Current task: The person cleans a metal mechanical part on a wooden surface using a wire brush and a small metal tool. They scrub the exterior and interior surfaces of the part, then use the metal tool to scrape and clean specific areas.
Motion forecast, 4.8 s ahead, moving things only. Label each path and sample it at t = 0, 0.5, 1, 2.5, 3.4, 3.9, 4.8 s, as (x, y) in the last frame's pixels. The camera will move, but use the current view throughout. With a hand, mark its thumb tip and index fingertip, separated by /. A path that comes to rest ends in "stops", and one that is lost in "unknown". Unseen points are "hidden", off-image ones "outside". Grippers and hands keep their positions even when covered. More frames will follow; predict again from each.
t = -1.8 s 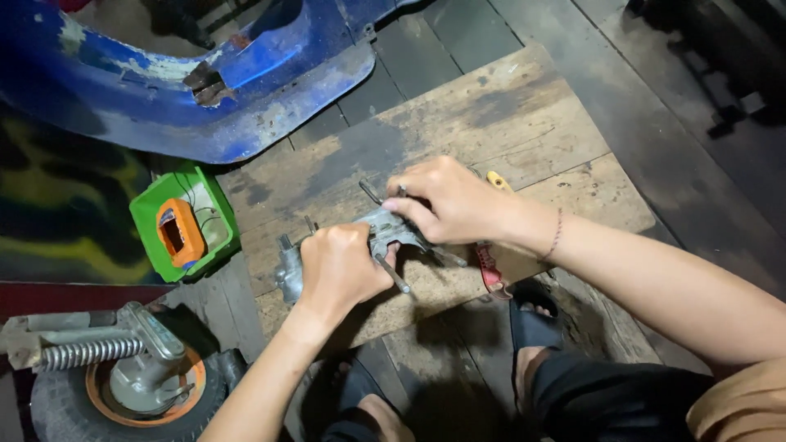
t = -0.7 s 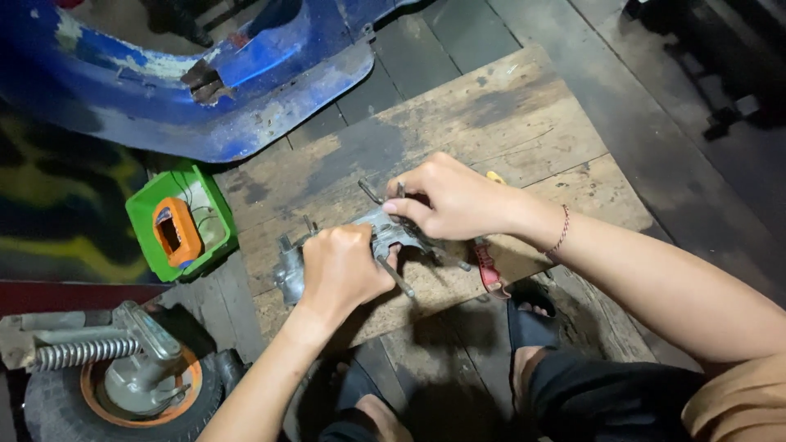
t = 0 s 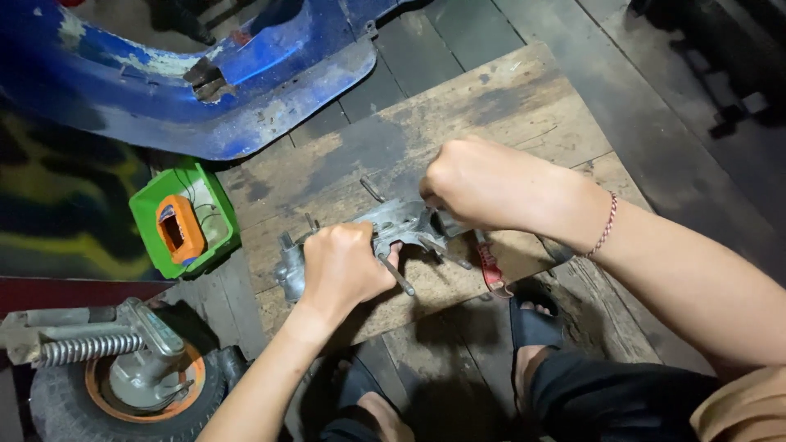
thin metal scraping tool: (429, 209) (427, 186) (429, 209) (425, 208) (430, 201) (434, 196) (414, 159)
right hand: (439, 197)/(446, 200) (442, 180)/(434, 184) (440, 197)/(436, 212) (428, 197)/(429, 206) (416, 199)/(414, 208) (443, 187)/(435, 191) (422, 159)/(413, 152)

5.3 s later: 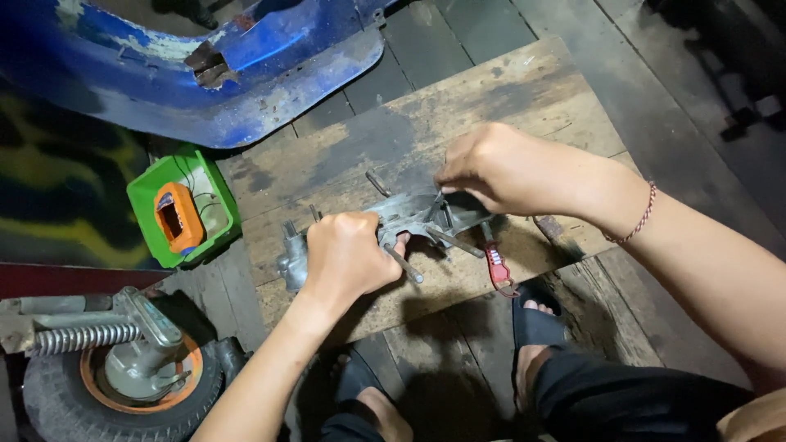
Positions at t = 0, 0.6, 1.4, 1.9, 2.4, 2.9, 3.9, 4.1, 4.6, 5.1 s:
grey metal engine casing with studs: (391, 219) (390, 219) (358, 238) (359, 242) stops
thin metal scraping tool: (440, 198) (438, 185) (403, 202) (395, 213) (379, 183) (391, 176) (372, 200) (371, 206) (367, 219) (374, 194)
left hand: (399, 248)/(371, 244) (402, 249)/(376, 242) (383, 276)/(345, 226) (385, 284)/(355, 233) stops
right hand: (448, 187)/(440, 200) (423, 180)/(410, 179) (397, 205)/(389, 203) (383, 233)/(380, 224) (371, 194)/(374, 193) (388, 185)/(391, 187) (367, 208)/(369, 204) (363, 215)/(361, 218) (361, 221)/(359, 222) (362, 208)/(359, 209)

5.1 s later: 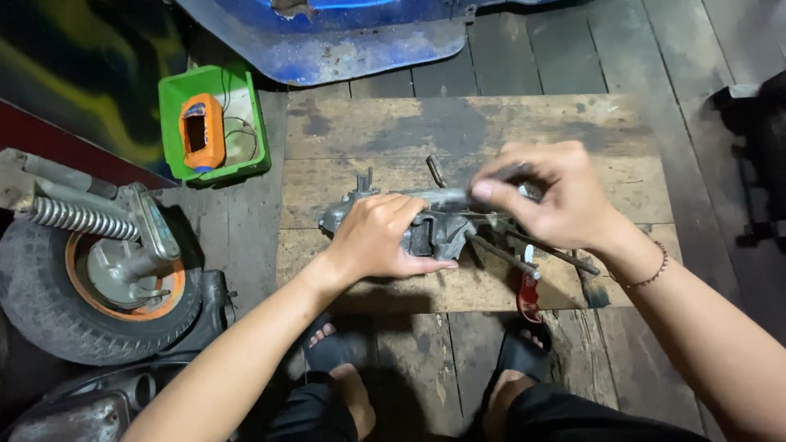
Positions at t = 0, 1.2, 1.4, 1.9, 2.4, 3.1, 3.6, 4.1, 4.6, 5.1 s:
grey metal engine casing with studs: (434, 223) (437, 223) (436, 225) (437, 225) (436, 225) (436, 226) (435, 225) (439, 201) (445, 191) (440, 184)
thin metal scraping tool: (495, 180) (519, 169) (505, 183) (491, 198) (496, 195) (493, 175) (559, 196) (551, 141) (598, 56) hidden
left hand: (452, 271)/(430, 213) (452, 273)/(430, 213) (451, 274)/(431, 213) (450, 274)/(431, 212) (451, 274)/(431, 215) (454, 274)/(432, 212) (453, 270)/(435, 207) (435, 243)/(413, 162) (416, 229)/(397, 191) (445, 235)/(407, 190)
right hand: (476, 190)/(471, 189) (511, 172)/(514, 170) (494, 190)/(491, 189) (484, 203)/(477, 199) (480, 203)/(474, 204) (485, 180)/(485, 180) (565, 194)/(533, 205) (565, 139)/(544, 130) (624, 45)/(595, 44) outside/(549, 16)

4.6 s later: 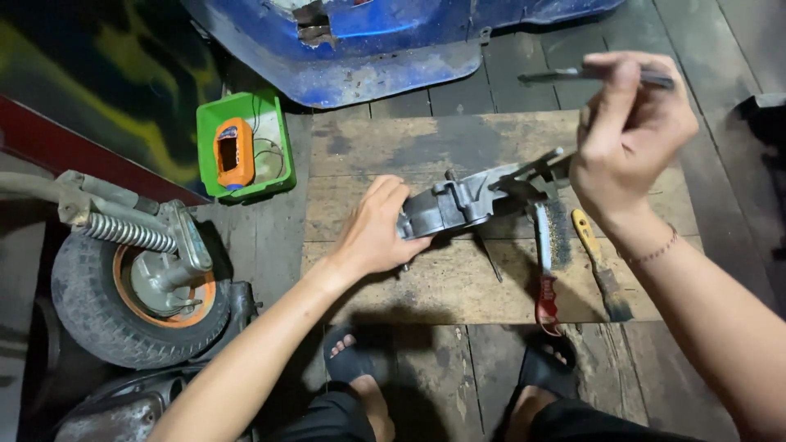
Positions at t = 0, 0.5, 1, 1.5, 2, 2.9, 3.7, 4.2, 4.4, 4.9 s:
grey metal engine casing with studs: (457, 203) (452, 196) (456, 193) (459, 201) (444, 206) (436, 203) stops
thin metal scraping tool: (596, 74) hidden hidden hidden (584, 15) (464, 237) (481, 220) (455, 234) (453, 227) (494, 229)
left hand: (431, 240)/(412, 204) (458, 244)/(422, 202) (465, 242)/(420, 225) (477, 250)/(450, 234) (460, 255)/(431, 240) (449, 259)/(417, 249) (447, 262)/(414, 251) (451, 262)/(416, 250) (453, 262)/(419, 251) (452, 257)/(426, 240)
right hand: (620, 64)/(593, 63) outside/(550, 38) outside/(525, 37) outside/(514, 16) outside/(577, 26) (476, 252)/(464, 244) (508, 232)/(491, 225) (492, 250)/(468, 233) (496, 239)/(467, 228) (570, 252)/(505, 226)

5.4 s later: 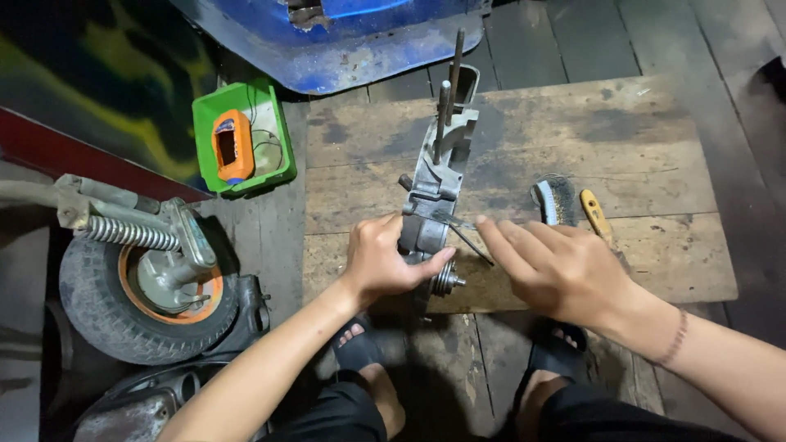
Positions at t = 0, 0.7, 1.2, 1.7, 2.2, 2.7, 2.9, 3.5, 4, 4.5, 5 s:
thin metal scraping tool: (469, 225) (478, 209) (464, 226) (493, 225) (477, 213) (481, 223) (493, 212) (455, 209) (461, 213) (488, 212) (467, 213)
left hand: (452, 255)/(414, 244) (452, 253)/(415, 241) (458, 256)/(420, 243) (454, 254)/(417, 241) (456, 255)/(419, 242) (456, 252)/(418, 241) (455, 254)/(417, 241) (457, 254)/(418, 240) (453, 253)/(415, 241) (449, 250)/(428, 229) (457, 254)/(417, 242)
right hand: (522, 255)/(491, 232) (519, 239)/(490, 218) (516, 259)/(484, 233) (542, 256)/(512, 233) (522, 234)/(493, 217) (527, 256)/(500, 235) (542, 240)/(515, 222) (497, 234)/(469, 212) (505, 245)/(476, 217) (550, 227)/(502, 212) (516, 239)/(486, 221)

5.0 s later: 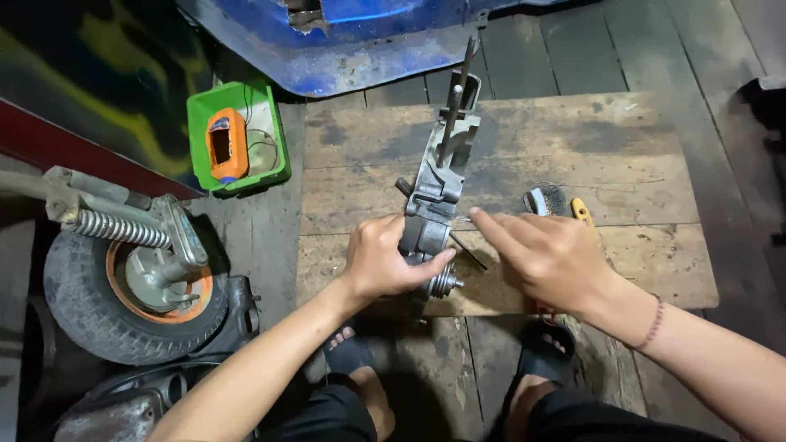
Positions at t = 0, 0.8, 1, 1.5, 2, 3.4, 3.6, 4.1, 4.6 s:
thin metal scraping tool: (465, 216) (454, 217) (452, 205) (451, 211) (448, 217) (455, 200) (448, 196) (460, 197) (447, 198)
right hand: (512, 242)/(483, 224) (497, 235)/(468, 221) (483, 232)/(458, 205) (493, 237)/(459, 213) (488, 233)/(462, 220) (497, 221)/(466, 196) (487, 208)/(451, 184) (490, 223)/(472, 200) (469, 202)/(457, 194)

